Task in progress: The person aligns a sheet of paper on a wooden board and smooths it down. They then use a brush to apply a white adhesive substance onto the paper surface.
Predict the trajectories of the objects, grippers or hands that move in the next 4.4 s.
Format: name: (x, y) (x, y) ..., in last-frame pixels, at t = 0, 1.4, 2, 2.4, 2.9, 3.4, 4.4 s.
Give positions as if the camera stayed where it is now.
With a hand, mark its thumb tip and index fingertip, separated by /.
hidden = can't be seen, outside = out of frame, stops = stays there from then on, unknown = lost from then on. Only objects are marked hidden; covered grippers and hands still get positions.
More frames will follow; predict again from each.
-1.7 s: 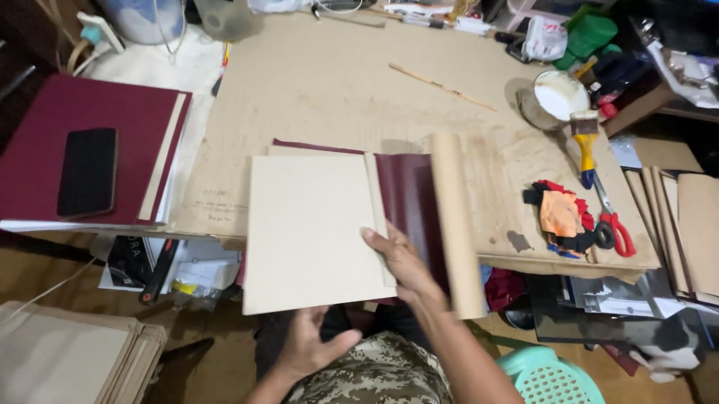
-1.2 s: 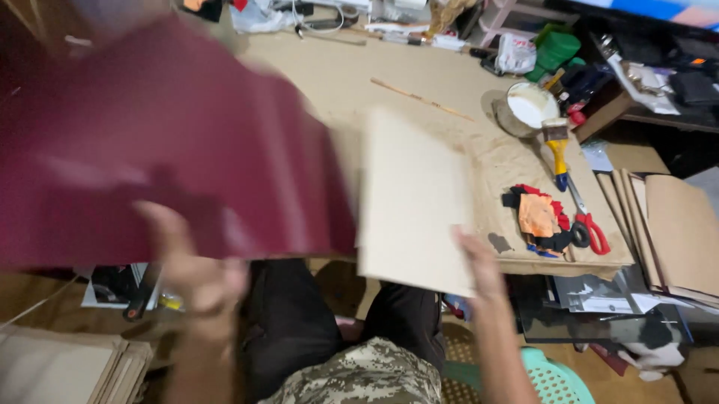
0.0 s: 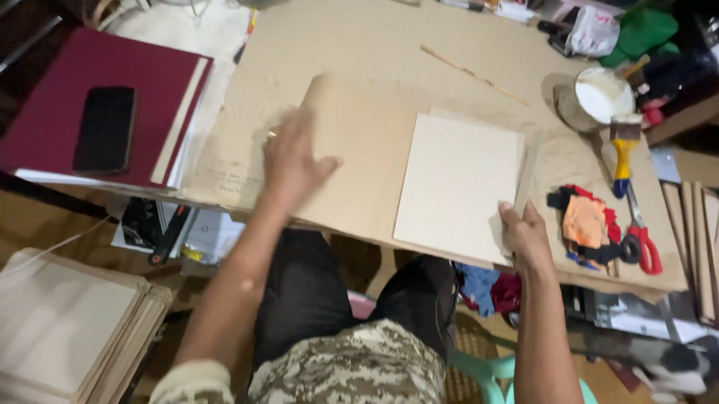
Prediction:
cream cardboard panel: (458, 187) (458, 177) (444, 189) (360, 142) (336, 173) (342, 177) (334, 166)
cream cardboard panel: (477, 119) (455, 183) (455, 183) (455, 183) (455, 183) (455, 183) (466, 188)
narrow cream cardboard strip: (524, 191) (561, 189) (534, 229) (488, 189) (364, 183) (357, 177) (352, 174)
left hand: (336, 164)/(311, 111) (419, 271)/(412, 229) (408, 258)/(415, 235) (372, 223)/(362, 236) (353, 238)/(356, 235) (367, 269)/(370, 261) (342, 236)/(350, 265)
right hand: (503, 201)/(513, 189) (534, 241)/(543, 227) (502, 269)/(509, 261) (480, 223)/(473, 209) (374, 201)/(374, 191) (346, 206)/(345, 201) (522, 250)/(533, 238)

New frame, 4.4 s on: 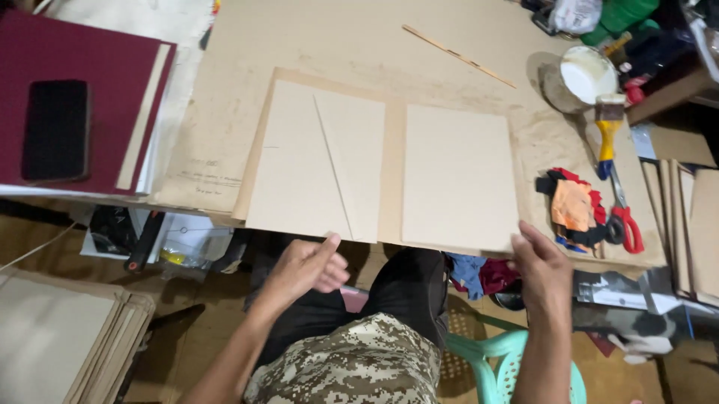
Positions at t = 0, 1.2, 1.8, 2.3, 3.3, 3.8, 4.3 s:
maroon cover sheet with tan backing: (392, 166) (380, 164) (376, 173) (385, 163) stops
cream cardboard panel: (320, 159) (327, 151) (321, 164) (337, 161) (336, 155) stops
cream cardboard panel: (458, 177) (434, 175) (433, 182) (449, 183) (449, 175) stops
left hand: (334, 235)/(343, 263) (298, 169)/(269, 139) (299, 162)/(267, 145) (310, 152)/(281, 135) (300, 159)/(273, 137) (313, 148)/(283, 147) (271, 155)/(249, 142)
right hand: (516, 238)/(526, 224) (479, 239)/(495, 229) (487, 217)/(488, 204) (513, 208)/(507, 199) (519, 206)/(508, 198) (539, 217)/(529, 213) (509, 257)/(513, 259)

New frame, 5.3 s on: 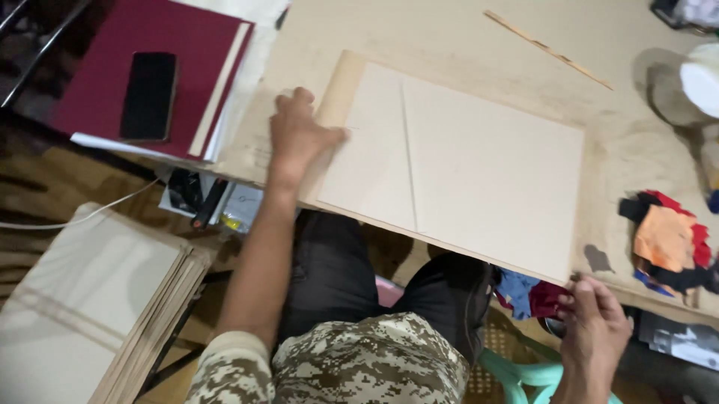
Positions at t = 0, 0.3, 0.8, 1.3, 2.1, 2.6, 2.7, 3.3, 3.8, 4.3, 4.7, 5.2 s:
cream cardboard panel: (393, 151) (393, 151) (393, 151) (393, 151) (393, 151) (393, 151) (393, 151) (393, 151) (397, 135) (406, 138) (413, 133) (428, 140)
left hand: (346, 133)/(313, 103) (348, 144)/(322, 111) (287, 122)/(301, 113) (316, 121)/(311, 113) (328, 122)/(327, 117) (328, 120)/(328, 119) (328, 120)/(328, 118) (329, 121)/(331, 121) (382, 167)/(339, 101) (362, 149)/(331, 95) (385, 173)/(344, 102) (368, 155)/(351, 106)
right hand: (578, 283)/(581, 279) (570, 279)/(578, 277) (562, 268)/(569, 268) (591, 243)/(584, 241) (557, 224)/(566, 217) (560, 225)/(567, 221) (563, 220)/(570, 216) (561, 218)/(567, 218) (491, 192)/(523, 171) (484, 198)/(508, 175) stops

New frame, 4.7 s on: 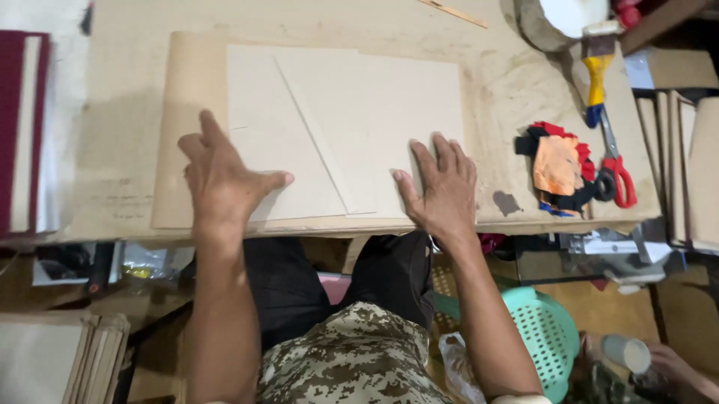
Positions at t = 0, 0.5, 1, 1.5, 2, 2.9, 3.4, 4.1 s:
cream cardboard panel: (298, 129) (319, 131) (306, 129) (262, 124) (272, 127) (273, 128) (273, 129) (270, 142)
left hand: (280, 184)/(202, 114) (255, 168)/(218, 115) (262, 149)/(214, 122) (216, 158)/(183, 124) (224, 163)/(197, 129) (227, 159)/(193, 129) (229, 158)/(193, 129) (229, 161)/(210, 146)
right hand: (394, 177)/(412, 146) (395, 176)/(411, 147) (379, 185)/(413, 140) (371, 185)/(413, 143) (370, 188)/(413, 143) (372, 187)/(412, 143) (372, 188)/(413, 144) (474, 148)/(476, 139)

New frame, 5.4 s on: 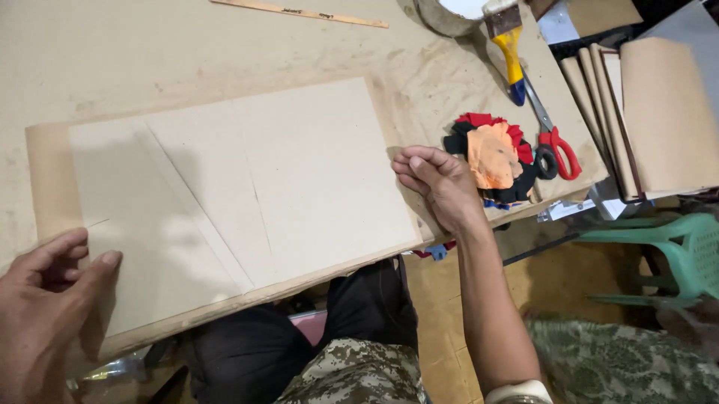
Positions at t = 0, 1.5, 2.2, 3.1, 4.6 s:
left hand: (112, 256)/(83, 232) (110, 258)/(88, 234) (94, 257)/(101, 239) (103, 252)/(99, 236) (97, 251)/(103, 229)

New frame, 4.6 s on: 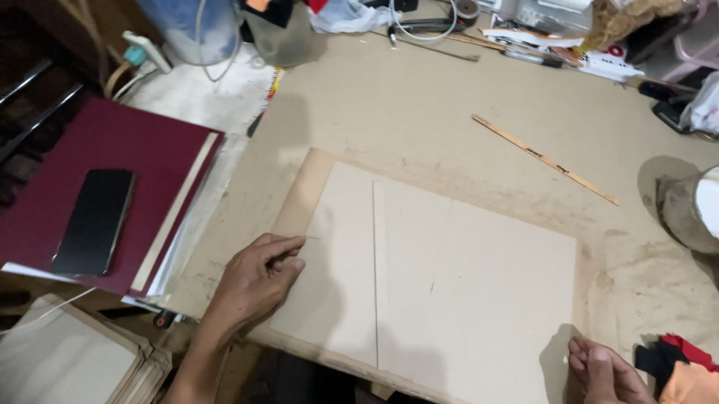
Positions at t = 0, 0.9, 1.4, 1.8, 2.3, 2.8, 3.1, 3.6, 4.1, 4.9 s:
left hand: (300, 261)/(306, 242) (248, 252)/(259, 237) (286, 268)/(287, 259) (279, 276)/(290, 261) (286, 274)/(288, 259) (279, 282)/(287, 268) (281, 277)/(288, 267) (291, 259)/(259, 222) (302, 262)/(261, 219) (303, 262)/(266, 215)
right hand: (600, 345)/(582, 344) outside/(657, 373) (591, 370)/(582, 353) (583, 373)/(573, 362) (580, 374)/(568, 363) (582, 379)/(566, 359) (581, 379)/(566, 360) (606, 379)/(599, 367) (563, 349)/(571, 315) (564, 348)/(573, 339)

